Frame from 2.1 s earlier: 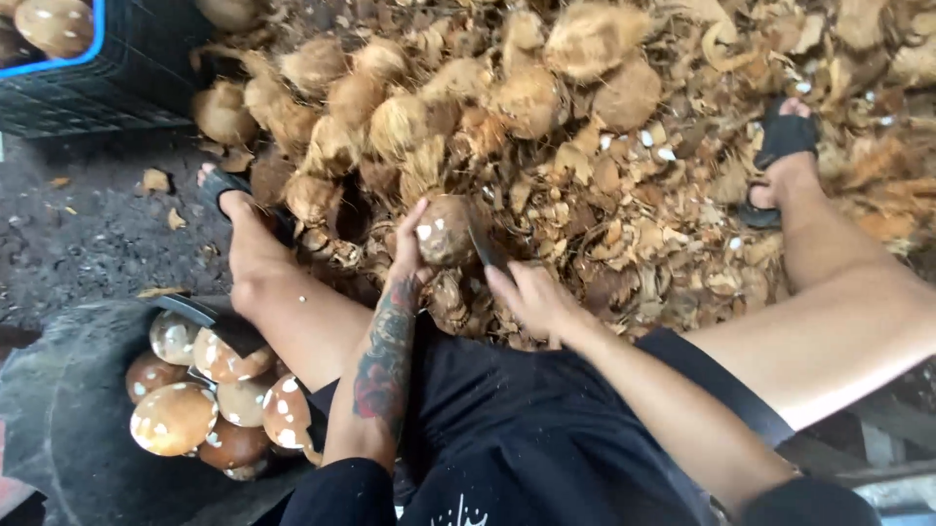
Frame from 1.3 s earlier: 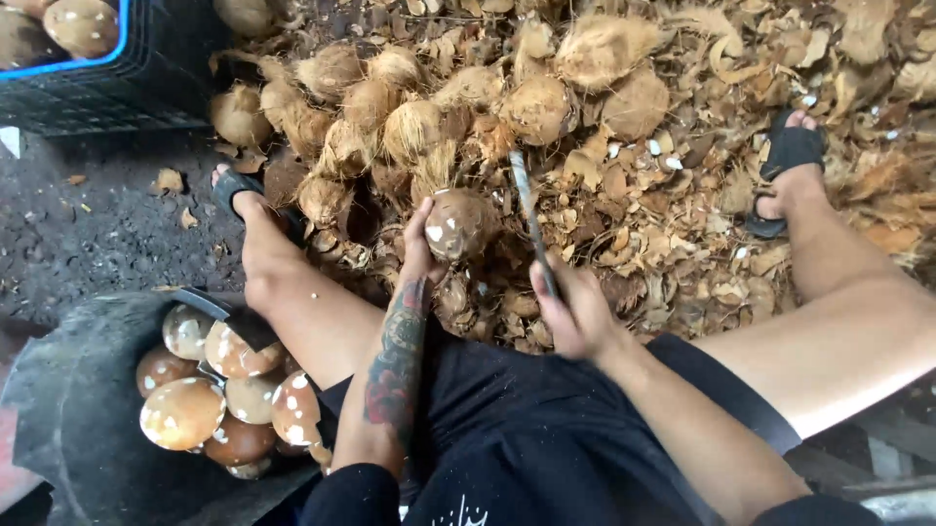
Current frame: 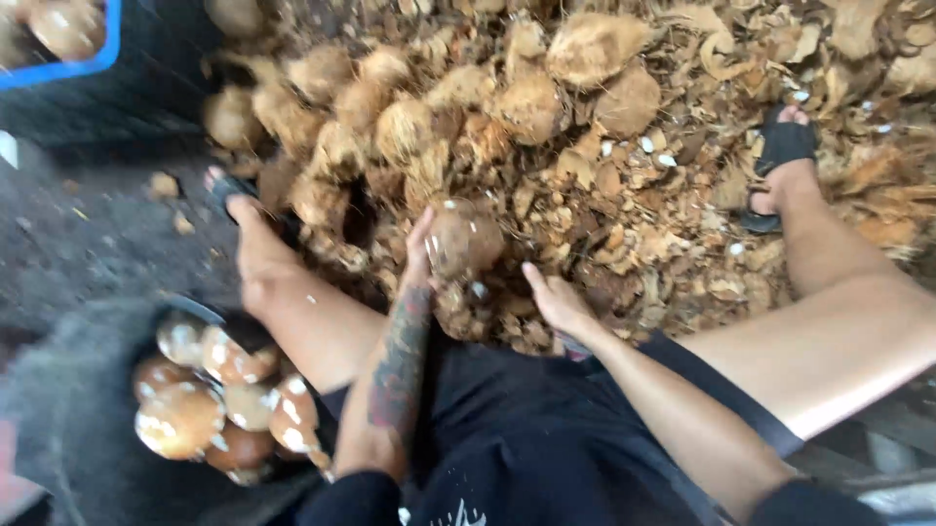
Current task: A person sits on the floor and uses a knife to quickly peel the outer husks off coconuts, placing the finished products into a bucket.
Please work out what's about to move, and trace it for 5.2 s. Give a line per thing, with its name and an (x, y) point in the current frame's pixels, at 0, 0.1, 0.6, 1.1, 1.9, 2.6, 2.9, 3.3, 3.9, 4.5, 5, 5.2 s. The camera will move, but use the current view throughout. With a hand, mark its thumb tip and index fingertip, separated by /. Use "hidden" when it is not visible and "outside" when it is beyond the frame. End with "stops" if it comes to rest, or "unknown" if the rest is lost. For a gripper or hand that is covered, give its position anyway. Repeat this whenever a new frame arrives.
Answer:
brown coconut with white spots: (464, 241) (459, 243) (464, 244) (466, 234) (478, 230) (468, 234) (464, 236) (469, 244) (459, 245) (455, 248) (455, 278) (454, 254)
large dark-bladed knife: (537, 285) (535, 262) (525, 260) (527, 281) (523, 251) (553, 278) (543, 264) (525, 277) (543, 277) (521, 259) (531, 269) (534, 322)
left hand: (424, 211)/(453, 212) (420, 214)/(447, 212) (426, 213)/(462, 204) (428, 205)/(456, 203) (458, 219)/(465, 201) (450, 213)/(453, 194) (440, 230)/(456, 193) (455, 228)/(464, 203) (420, 218)/(446, 218) (420, 219)/(445, 224) (431, 210)/(448, 216) (431, 216)/(454, 226)
right hand: (528, 266)/(537, 312) (537, 258)/(544, 302) (527, 263)/(529, 293) (508, 268)/(518, 293) (517, 268)/(519, 296) (540, 319)/(538, 312) (535, 258)/(543, 297) (514, 276)/(529, 300) (532, 266)/(533, 299) (528, 277)/(532, 307) (536, 283)/(538, 317) (530, 359)/(525, 324)

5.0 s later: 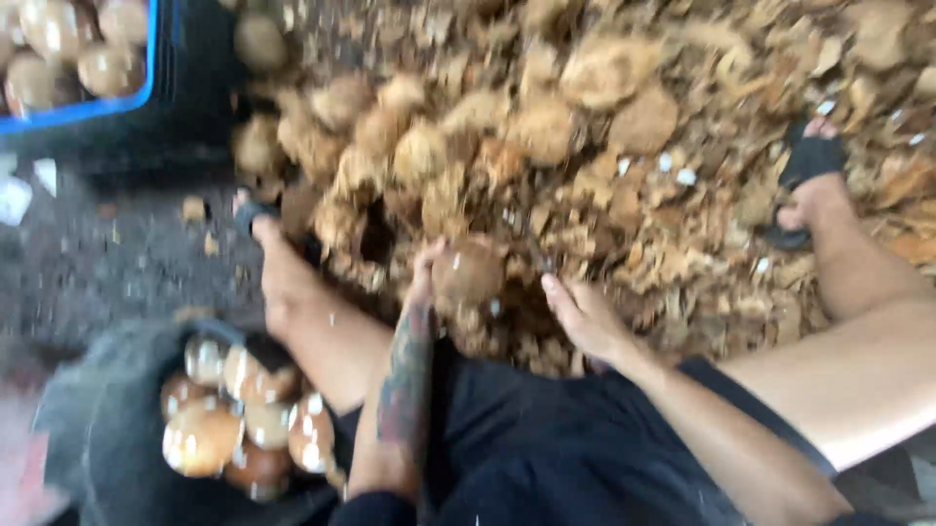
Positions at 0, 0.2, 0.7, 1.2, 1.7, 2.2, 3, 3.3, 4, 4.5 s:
brown coconut with white spots: (468, 273) (468, 249) (471, 254) (468, 258) (467, 244) (454, 223) (465, 239) (466, 233) (466, 240) (475, 240)
large dark-bladed knife: (546, 266) (548, 320) (520, 300) (505, 292) (523, 275) (548, 247) (505, 274) (539, 244) (510, 275) (607, 309)
left hand: (445, 205)/(463, 211) (446, 211)/(468, 221) (463, 216)/(476, 228) (462, 219)/(473, 228) (449, 208)/(466, 210) (415, 197)/(451, 199) (433, 203)/(464, 211) (435, 199)/(463, 205) (441, 205)/(466, 213) (452, 220)/(464, 214)
right hand: (550, 281)/(552, 315) (543, 357)/(538, 322) (540, 337)/(539, 317) (534, 329)/(540, 316) (548, 284)/(542, 316) (538, 317)/(534, 306) (518, 307)/(517, 298) (540, 298)/(550, 305) (536, 285)/(538, 315) (578, 339)/(559, 325)

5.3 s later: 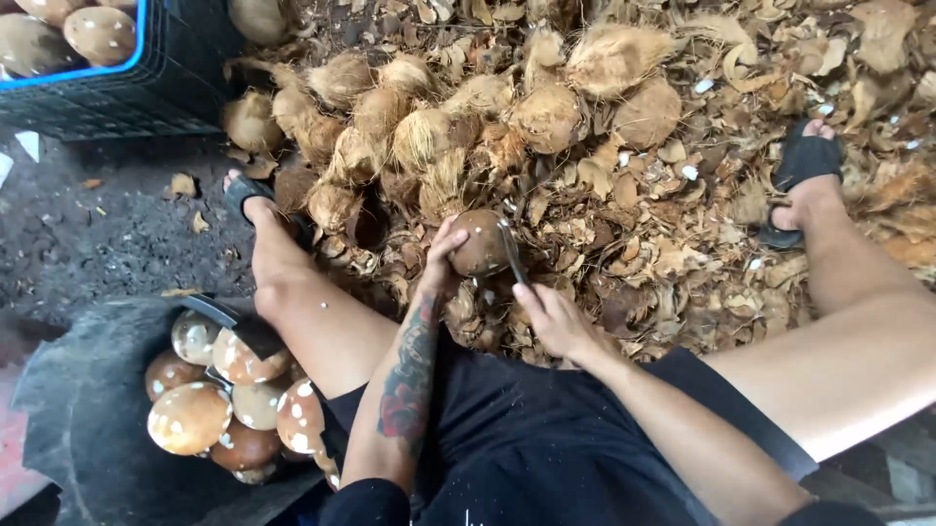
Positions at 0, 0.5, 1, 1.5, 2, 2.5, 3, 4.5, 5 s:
large dark-bladed knife: (516, 267) (525, 254) (516, 279) (519, 275) (536, 278) (616, 377) (592, 284) (566, 249) (531, 273)
left hand: (472, 226)/(468, 204) (436, 229)/(462, 219) (471, 244)/(481, 206) (455, 234)/(468, 203) (460, 233)/(473, 205) (457, 219)/(479, 221) (452, 213)/(473, 216) (438, 215)/(466, 214) (455, 226)/(472, 223)
right hand: (521, 289)/(530, 311) (546, 226)/(522, 274) (525, 289)/(531, 321) (526, 276)/(534, 322) (541, 261)/(535, 309) (606, 455)/(562, 381) (586, 328)/(564, 345) (594, 245)/(551, 293) (536, 277)/(540, 320)

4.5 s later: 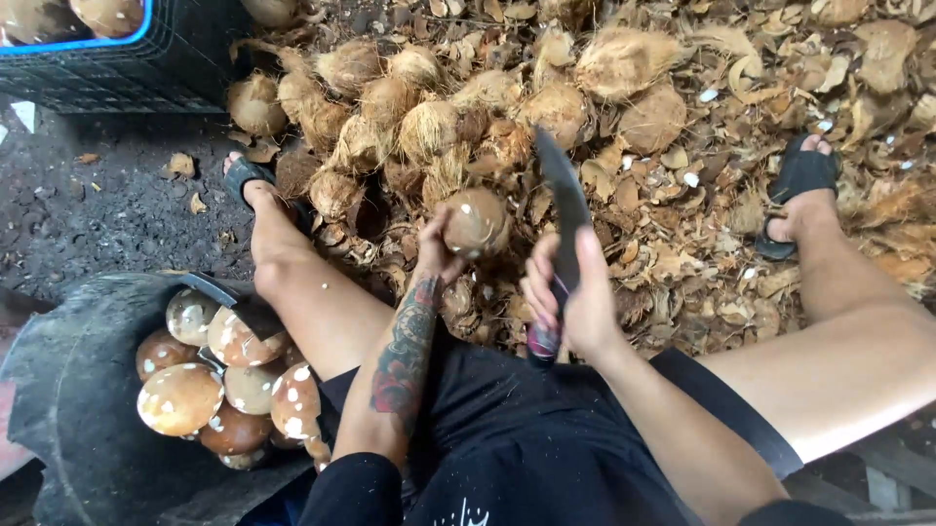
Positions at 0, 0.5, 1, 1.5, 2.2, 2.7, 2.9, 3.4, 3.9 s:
brown coconut with white spots: (475, 224) (481, 234) (471, 232) (476, 241) (477, 251) (473, 239) (472, 234) (470, 230) (465, 224)
large dark-bladed knife: (566, 234) (529, 261) (516, 255) (536, 264) (517, 263) (578, 293) (547, 286) (513, 256) (509, 254)
left hand: (437, 200)/(465, 201) (454, 212)/(471, 211) (442, 206)/(465, 205) (448, 210)/(470, 212) (469, 215)/(480, 216) (449, 209)/(471, 211) (446, 204)/(471, 202) stops
right hand: (594, 231)/(550, 277) (533, 265)/(536, 308) (530, 283)/(531, 307) (556, 303)/(545, 301) (526, 270)/(536, 311) (586, 325)/(541, 324) (534, 276)/(540, 313) (514, 282)/(524, 299) (539, 272)/(537, 302)

